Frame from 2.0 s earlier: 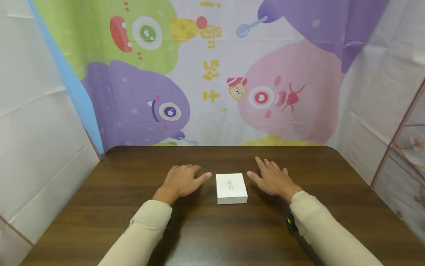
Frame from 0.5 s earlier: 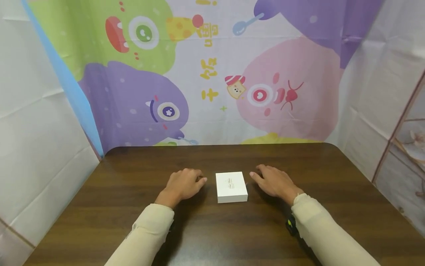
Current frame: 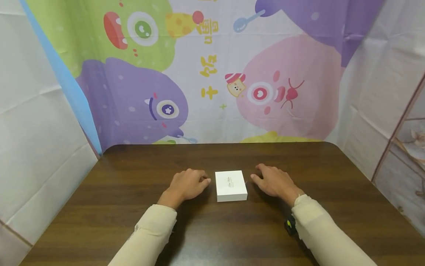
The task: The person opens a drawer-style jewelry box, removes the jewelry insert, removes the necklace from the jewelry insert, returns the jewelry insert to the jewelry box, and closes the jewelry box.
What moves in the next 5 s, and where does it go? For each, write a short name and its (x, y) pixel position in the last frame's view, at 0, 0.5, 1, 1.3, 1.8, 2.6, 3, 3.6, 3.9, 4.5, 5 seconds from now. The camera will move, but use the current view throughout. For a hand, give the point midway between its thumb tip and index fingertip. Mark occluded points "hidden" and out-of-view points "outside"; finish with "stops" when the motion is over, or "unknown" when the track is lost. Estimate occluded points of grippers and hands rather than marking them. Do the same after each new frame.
left hand: (207, 177) (212, 179) (215, 183) stops
right hand: (250, 170) (251, 173) (249, 175) (248, 175) (247, 175) (243, 176) (242, 176) (241, 179) stops

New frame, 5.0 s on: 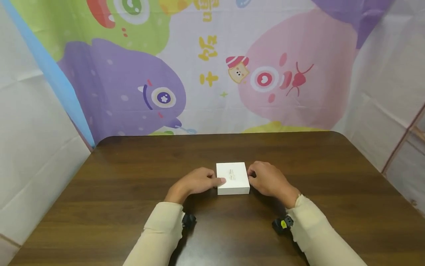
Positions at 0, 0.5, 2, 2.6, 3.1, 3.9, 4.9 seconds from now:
right hand: (244, 175) (246, 175) (249, 175) (250, 175) stops

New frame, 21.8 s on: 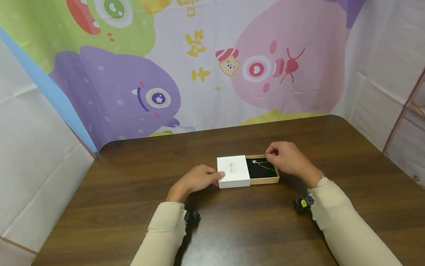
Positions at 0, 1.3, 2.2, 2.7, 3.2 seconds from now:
right hand: (263, 156) (255, 174) (255, 176) (260, 173) (259, 174)

